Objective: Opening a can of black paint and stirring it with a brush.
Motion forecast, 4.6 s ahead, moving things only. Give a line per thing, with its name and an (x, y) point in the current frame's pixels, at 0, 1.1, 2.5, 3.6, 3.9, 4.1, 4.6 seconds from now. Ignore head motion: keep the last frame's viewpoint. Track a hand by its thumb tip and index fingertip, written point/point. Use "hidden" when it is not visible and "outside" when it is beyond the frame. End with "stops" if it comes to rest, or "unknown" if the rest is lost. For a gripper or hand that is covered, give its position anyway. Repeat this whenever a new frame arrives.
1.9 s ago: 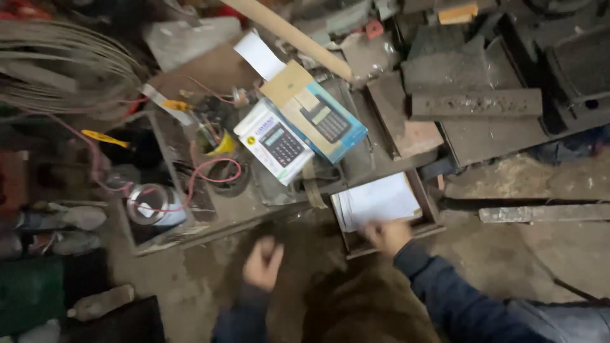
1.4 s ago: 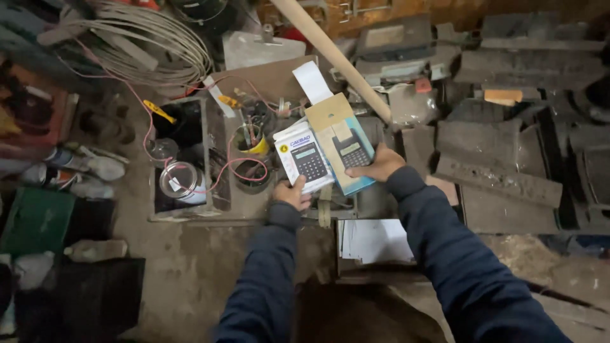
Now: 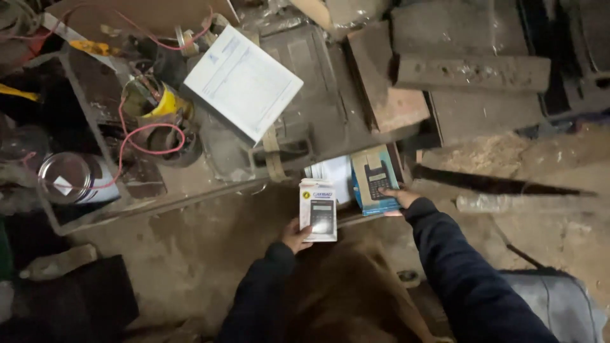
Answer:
wooden drawer: (351, 189) (355, 186) (332, 186) (332, 186) hidden hidden hidden
white calculator box: (318, 212) (338, 174) hidden hidden hidden hidden hidden
blue and tan calculator box: (376, 180) (377, 164) (377, 164) hidden hidden hidden hidden
white receipt pad: (243, 84) (243, 84) (336, 197) hidden hidden hidden hidden
left hand: (311, 227)/(309, 218) (266, 136)/(239, 139) (317, 239)/(312, 229) (265, 297)/(268, 293) (255, 252)/(258, 249) (221, 244)/(224, 243) outside
right hand: (381, 188)/(385, 185) (366, 213)/(371, 211) (358, 207)/(361, 199) (352, 222)/(355, 213) (340, 216)/(342, 210) (332, 196)/(332, 193) (123, 153)/(129, 143)

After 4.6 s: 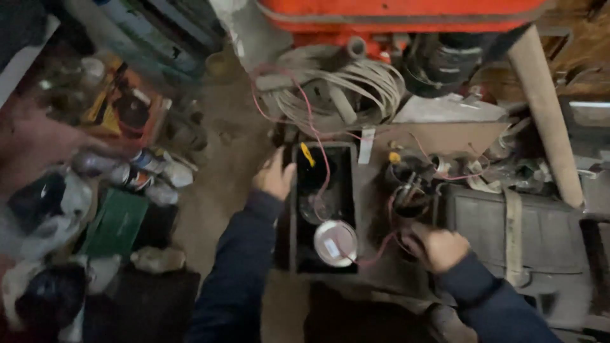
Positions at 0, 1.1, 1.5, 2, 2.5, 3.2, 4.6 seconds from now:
pink wire: (384, 246) (321, 174) (335, 149) (310, 174) stops
dark paint-spattered bottle: (318, 206) (318, 206) (310, 204) (310, 203) (295, 193) (233, 219) (261, 229)
paint can with silver lid: (335, 243) (335, 243) (335, 243) (324, 238) (324, 238) (313, 203) (313, 203)
left hand: (291, 167)/(280, 151) (286, 166)/(291, 157) (303, 219)/(304, 182) (304, 223)/(301, 180) (296, 207)/(282, 169) (235, 231)/(216, 189) (262, 250)/(255, 202)
right hand: (404, 247)/(404, 238) (327, 182)/(329, 174) (331, 171)/(335, 168) (305, 254)/(319, 206) (311, 260)/(323, 210) (311, 245)/(305, 222) (404, 286)/(406, 273)

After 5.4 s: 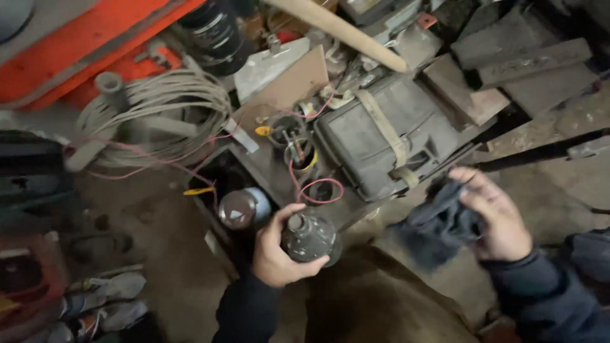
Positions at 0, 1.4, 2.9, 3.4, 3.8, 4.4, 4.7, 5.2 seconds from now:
dark paint-spattered bottle: (310, 238) outside outside outside outside outside outside outside
dark gray rag: (437, 225) outside outside outside outside outside outside outside
left hand: (322, 256)/(299, 206) outside outside outside outside outside outside outside
right hand: (466, 193)/(458, 175) outside outside outside outside outside outside outside

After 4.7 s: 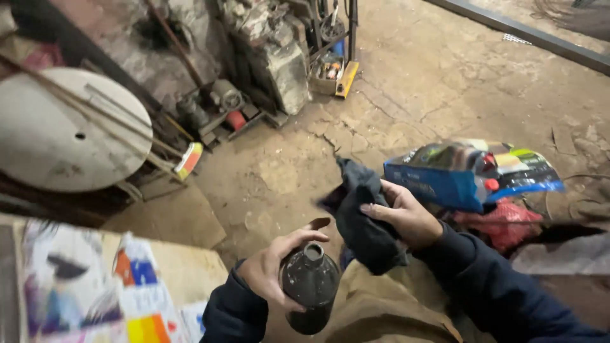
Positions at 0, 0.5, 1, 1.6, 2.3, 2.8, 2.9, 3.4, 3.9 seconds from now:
dark paint-spattered bottle: (311, 286) (320, 85) outside outside outside outside outside outside outside
dark gray rag: (364, 215) (369, 50) outside outside outside outside outside outside outside
left hand: (302, 314)/(326, 240) (316, 95)/(332, 69) outside outside outside outside outside outside outside
right hand: (362, 217)/(350, 199) (387, 54)/(372, 37) outside outside outside outside outside outside outside

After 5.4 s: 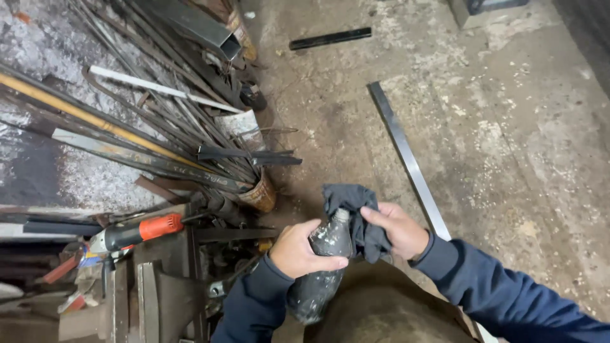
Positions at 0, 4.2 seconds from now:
dark paint-spattered bottle: (321, 267) (295, 115)
dark gray rag: (356, 215) outside
left hand: (343, 265)/(330, 240) (302, 104)/(287, 125)
right hand: (363, 214)/(350, 219) outside

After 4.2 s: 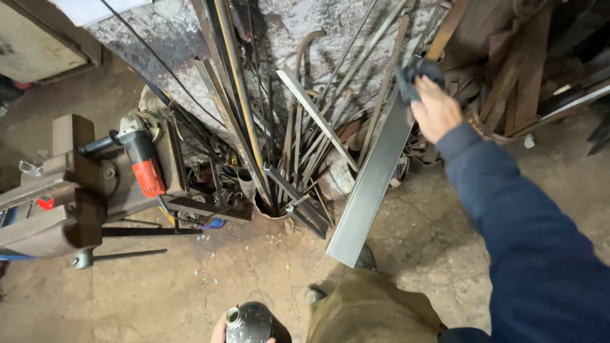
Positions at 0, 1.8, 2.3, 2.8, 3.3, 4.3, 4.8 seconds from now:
dark paint-spattered bottle: (254, 326) hidden hidden (257, 318) (232, 318) hidden hidden
dark gray rag: (417, 80) (429, 238) (415, 91) (375, 157) (359, 148) (394, 245) (367, 235)
short rectangular steel tube: (376, 173) (376, 173) (376, 173) (376, 173) (376, 173) (376, 173) (377, 159)
right hand: (414, 108)/(412, 87) (369, 232)/(365, 216) (401, 130)/(396, 105) (358, 208)/(350, 176) (353, 183)/(341, 158) (418, 213)/(408, 210) (364, 193)/(348, 189)

